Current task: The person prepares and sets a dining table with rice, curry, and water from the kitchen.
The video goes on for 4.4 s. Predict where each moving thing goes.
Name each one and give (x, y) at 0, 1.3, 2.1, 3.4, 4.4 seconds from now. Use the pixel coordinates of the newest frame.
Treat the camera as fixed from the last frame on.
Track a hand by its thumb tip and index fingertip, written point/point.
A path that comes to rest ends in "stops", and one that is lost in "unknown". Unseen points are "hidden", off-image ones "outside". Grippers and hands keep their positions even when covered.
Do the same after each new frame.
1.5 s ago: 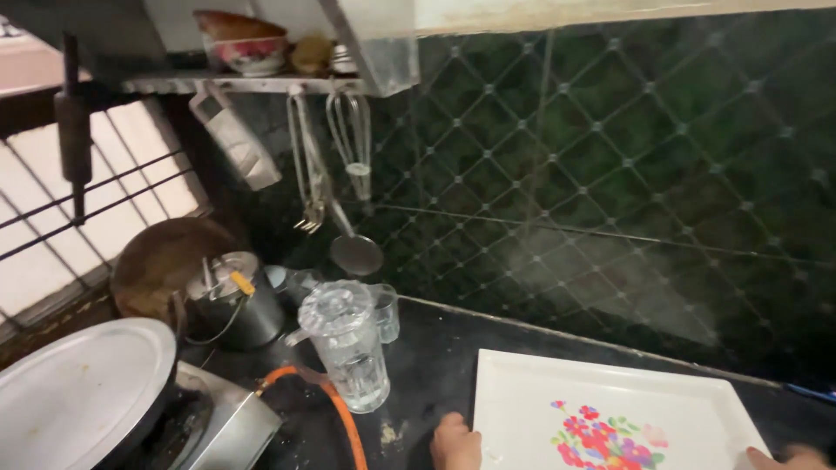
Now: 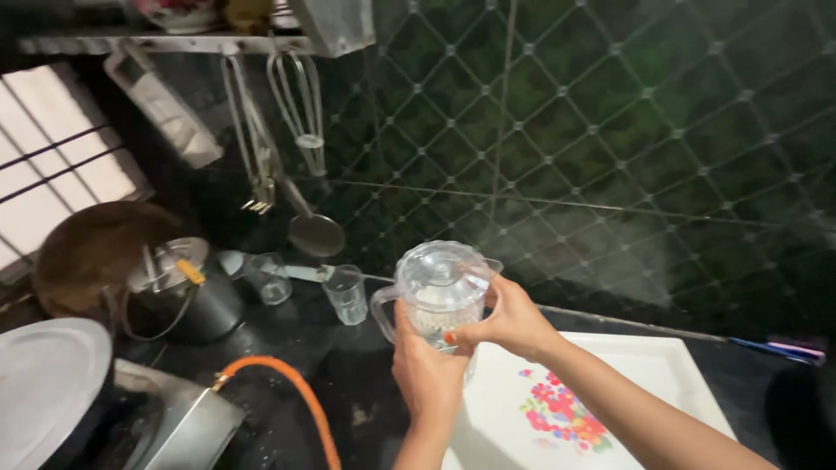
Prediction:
clear plastic water jug with lid: (441, 307) (529, 327) (544, 350) (547, 336) (547, 336)
clear drinking glass: (346, 295) (346, 295) (346, 295) (364, 278) (592, 454)
left hand: (475, 334)/(398, 295) (560, 359)/(490, 311) (565, 413)/(496, 342) (363, 278)/(345, 264) (555, 455)/(560, 429)
right hand: (454, 340)/(454, 271) (542, 364)/(540, 300) (558, 391)/(554, 314) (369, 294)/(400, 257) outside/(627, 410)

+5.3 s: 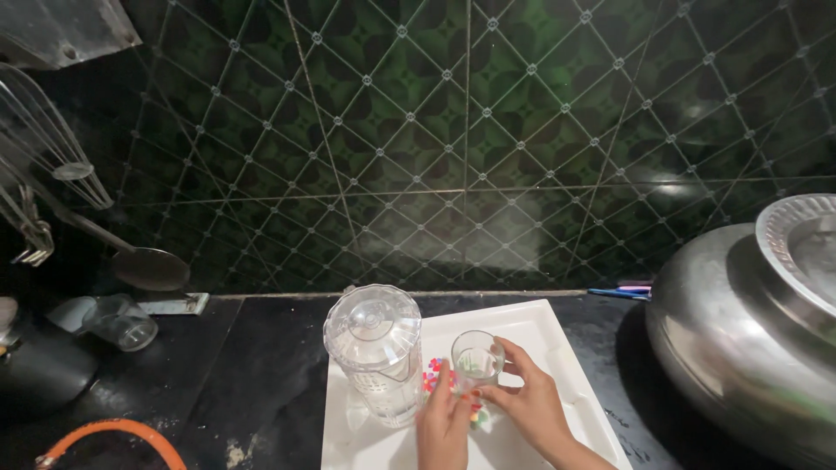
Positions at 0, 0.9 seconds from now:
left hand: (458, 402)/(445, 369) (426, 404)/(375, 351)

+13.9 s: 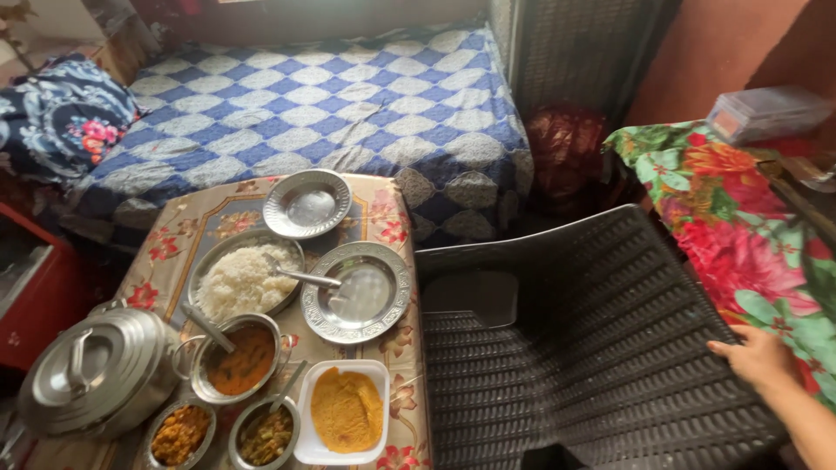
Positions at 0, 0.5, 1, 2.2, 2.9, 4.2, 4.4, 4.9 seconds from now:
dark woven plastic chair: (594, 352) (570, 301) stops
steel dish of rice with spoon: (244, 278) (244, 278) (244, 278) (264, 214) (247, 204) (241, 207) (245, 205) (245, 223)
fluted deep steel plate: (307, 204) (307, 204) (307, 204) (307, 204) (307, 204) (365, 160) (357, 175) (357, 175)

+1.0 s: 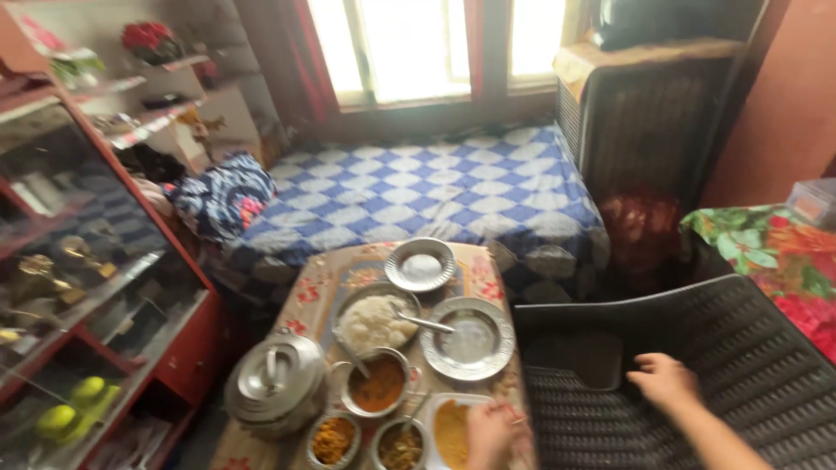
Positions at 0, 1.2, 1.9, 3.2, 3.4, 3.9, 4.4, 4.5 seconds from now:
steel dish of rice with spoon: (376, 320) (344, 283) (333, 275) (321, 278) (324, 277) (324, 293) (335, 254) (336, 253)
fluted deep steel plate: (421, 265) (421, 265) (421, 265) (429, 238) (425, 251) stops
left hand: (515, 412)/(512, 409) (321, 299)/(318, 325) (311, 284)/(313, 310) (297, 283)/(301, 306) (298, 283)/(300, 306) (286, 297)/(302, 311) (294, 262)/(315, 269) (296, 259)/(317, 265)
right hand: (631, 374)/(642, 357) (413, 297)/(410, 300) (403, 295)/(401, 297) (471, 261)/(488, 254) (462, 288)/(471, 282) (363, 324)/(366, 322) (380, 278)/(379, 278) (382, 274)/(380, 275)

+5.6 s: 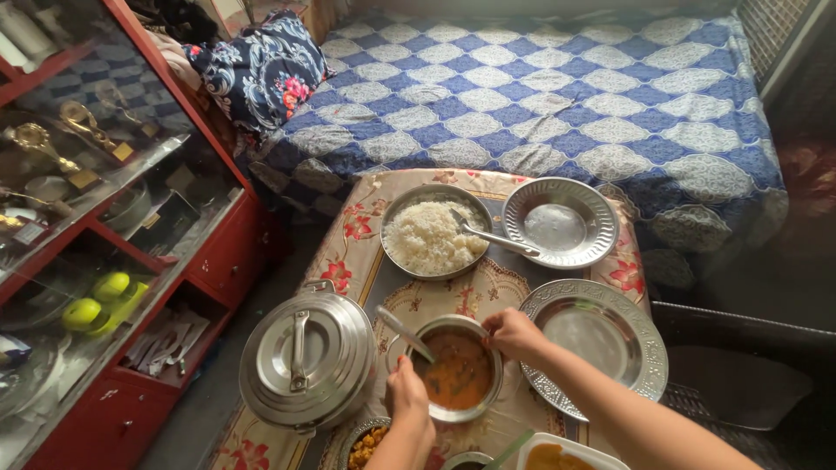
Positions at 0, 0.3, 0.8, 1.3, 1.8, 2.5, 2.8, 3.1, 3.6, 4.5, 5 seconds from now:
two-handled steel pot of curry with ladle: (453, 368) (466, 305) (451, 287) stops
lidded steel casserole: (308, 359) (308, 359) (308, 359) (287, 327) (286, 262) (268, 270) stops
small steel bowl of orange vegetables: (367, 448) (367, 448) (367, 448) (367, 448) (367, 448) (365, 421) (372, 361) (372, 352) (356, 335) stops
steel bowl of green vegetables with spoon: (470, 463) (470, 463) (470, 463) (470, 463) (470, 463) (470, 463) (470, 463) (470, 463) (432, 427) (417, 364) (417, 364)
white square dish of yellow food: (568, 457) (568, 457) (568, 457) (568, 457) (568, 457) (568, 457) (568, 457) (568, 457) (568, 457) (497, 436) (469, 435)
left hand: (401, 358)/(415, 365) (417, 295)/(433, 308) (331, 330)/(332, 326) (276, 345)/(261, 350) (293, 278)/(283, 288) (338, 380)/(340, 399) (344, 327)/(352, 346) (345, 331)/(353, 349) (406, 425)/(413, 434) (443, 436)/(452, 435) (392, 402)/(386, 401)
right hand: (486, 341)/(479, 334) (505, 288)/(492, 278) (476, 260)/(479, 255) (346, 326)/(362, 299) (364, 277)/(372, 255) (408, 407)/(396, 401) (418, 355)/(405, 346) (424, 359)/(416, 346) (439, 388)/(430, 384) (544, 427)/(550, 406) (537, 368)/(541, 365)

